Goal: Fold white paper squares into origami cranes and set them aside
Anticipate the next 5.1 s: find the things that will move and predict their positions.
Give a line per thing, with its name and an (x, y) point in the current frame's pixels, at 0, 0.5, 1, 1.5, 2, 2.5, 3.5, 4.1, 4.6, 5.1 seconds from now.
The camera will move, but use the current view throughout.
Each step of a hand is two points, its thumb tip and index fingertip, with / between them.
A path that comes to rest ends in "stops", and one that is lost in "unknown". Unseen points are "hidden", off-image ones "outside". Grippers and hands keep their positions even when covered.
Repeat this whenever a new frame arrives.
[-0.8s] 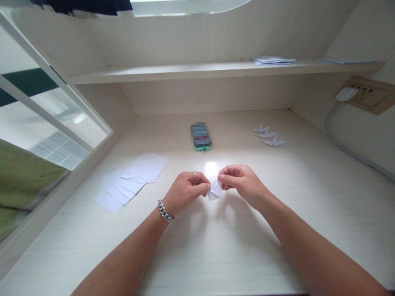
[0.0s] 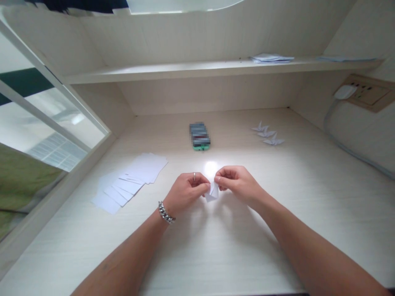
partly folded white origami paper: (213, 192) (210, 194) (220, 177) (204, 174) (207, 183) (203, 176) (210, 183) (210, 181) (211, 182) (212, 179)
left hand: (210, 187)/(212, 191) (210, 184)/(212, 189) (205, 182)/(205, 185) (208, 173)/(205, 176) (211, 176)/(209, 181) (203, 168)/(201, 172) (216, 181)/(213, 188) (215, 181)/(212, 186) (215, 185)/(213, 176) (215, 180)/(214, 187)
right hand: (215, 179)/(216, 184) (214, 182)/(215, 187) (223, 166)/(225, 171) (214, 175)/(215, 178) (211, 180)/(212, 185) (212, 177)/(213, 180) (215, 173)/(216, 179) (214, 174)/(215, 179) (212, 174)/(213, 178) (212, 173)/(213, 167)

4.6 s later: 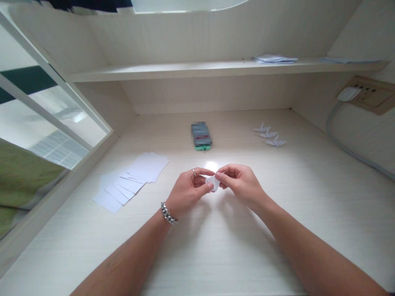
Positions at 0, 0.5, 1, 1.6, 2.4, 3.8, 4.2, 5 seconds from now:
partly folded white origami paper: (213, 183) (214, 179) (215, 181) (213, 181) (205, 175) (212, 176) (211, 171) (210, 176)
left hand: (217, 186)/(215, 176) (217, 181)/(216, 187) (218, 184)/(216, 188) (216, 181)/(214, 186) (205, 172)/(203, 176) (210, 175)/(210, 173) (211, 174)/(207, 170) (212, 173)/(211, 177)
right hand: (214, 175)/(214, 178) (214, 173)/(215, 167) (213, 176)/(215, 182) (214, 173)/(213, 177) (220, 177)/(220, 181) (207, 184)/(213, 161) (217, 170)/(209, 172) (213, 172)/(213, 178)

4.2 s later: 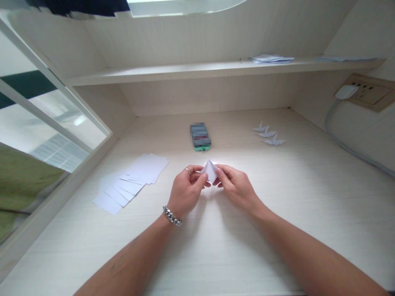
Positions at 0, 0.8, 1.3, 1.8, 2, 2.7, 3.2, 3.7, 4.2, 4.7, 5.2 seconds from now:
partly folded white origami paper: (210, 172) (210, 176) (213, 177) (213, 177) (213, 179) (213, 182) (214, 186) (209, 182) stops
left hand: (210, 174)/(206, 171) (211, 174)/(210, 177) (214, 176)/(212, 178) (215, 177)/(212, 178) (208, 169)/(207, 172) (209, 174)/(208, 177) (213, 184)/(213, 181) (213, 183)/(212, 169) (209, 179)/(208, 176) (206, 177)/(208, 177) (207, 172)/(209, 171)
right hand: (216, 171)/(208, 172) (212, 173)/(212, 179) (216, 171)/(215, 176) (217, 172)/(215, 177) (216, 174)/(213, 179) (215, 176)/(211, 179) (211, 177)/(211, 171) (212, 172)/(210, 175) stops

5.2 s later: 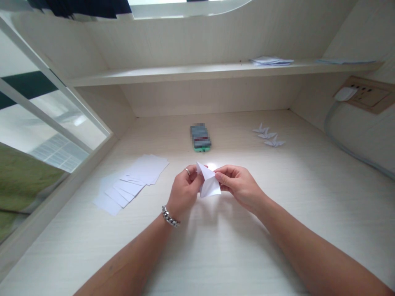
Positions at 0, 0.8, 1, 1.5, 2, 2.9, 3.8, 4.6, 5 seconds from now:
partly folded white origami paper: (209, 181) (212, 177) (212, 176) (210, 174) (211, 171) (205, 179) (208, 184) (210, 183) (208, 181)
left hand: (208, 172)/(209, 172) (207, 182)/(210, 174) (204, 182)/(211, 172) (203, 180)/(206, 162) (214, 177)/(211, 160) (210, 174)/(209, 167) (214, 177)/(215, 172) (213, 180)/(216, 170) (218, 183)/(214, 170)
right hand: (215, 174)/(212, 177) (219, 180)/(210, 174) (223, 179)/(213, 170) (219, 180)/(211, 168) (219, 174)/(212, 169) (214, 178)/(212, 172) (212, 179)/(208, 176) (213, 180)/(210, 177) (216, 178)/(212, 175)

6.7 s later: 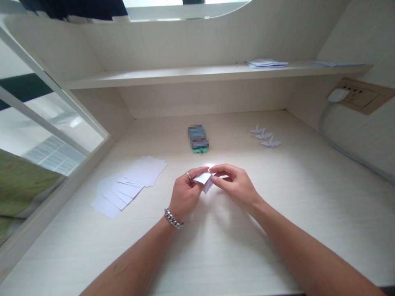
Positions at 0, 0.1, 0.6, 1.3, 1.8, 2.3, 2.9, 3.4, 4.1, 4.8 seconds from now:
partly folded white origami paper: (205, 180) (205, 180) (206, 181) (208, 182) (208, 181) (207, 182) (211, 179) (213, 177) (214, 180) (213, 181)
left hand: (205, 180)/(209, 170) (206, 181)/(210, 169) (210, 182)/(211, 171) (210, 183)/(211, 176) (211, 183)/(208, 179) (211, 178)/(210, 180) (204, 171)/(208, 174) (210, 180)/(210, 173) (212, 180)/(213, 177) (211, 179)/(211, 176)
right hand: (212, 177)/(210, 172) (212, 178)/(210, 174) (214, 178)/(212, 174) (214, 177)/(211, 175) (214, 178)/(211, 174) (211, 177)/(209, 177) (211, 178)/(212, 177) (213, 175)/(210, 176) (212, 177)/(214, 180) (213, 175)/(209, 178)

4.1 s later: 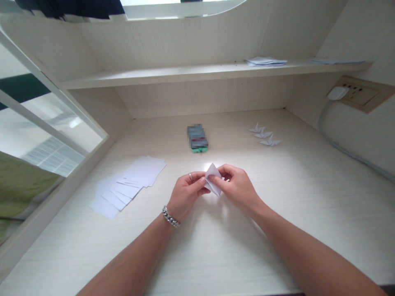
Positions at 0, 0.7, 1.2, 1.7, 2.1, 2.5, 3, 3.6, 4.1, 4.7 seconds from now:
partly folded white origami paper: (213, 179) (212, 181) (211, 179) (211, 178) (209, 181) (208, 182) (211, 192) (212, 196) stops
left hand: (211, 180)/(212, 177) (210, 179)/(210, 176) (211, 183)/(213, 175) (209, 178)/(213, 176) (209, 177)/(209, 177) (211, 178)/(209, 178) (215, 188)/(212, 190) (216, 192)/(211, 195) stops
right hand: (211, 177)/(213, 180) (212, 175)/(208, 178) (212, 175)/(207, 176) (210, 176)/(209, 176) (210, 174)/(208, 179) (209, 176)/(205, 179) (211, 181)/(208, 174) (214, 178)/(214, 173) (210, 181)/(210, 174) (212, 177)/(212, 169)

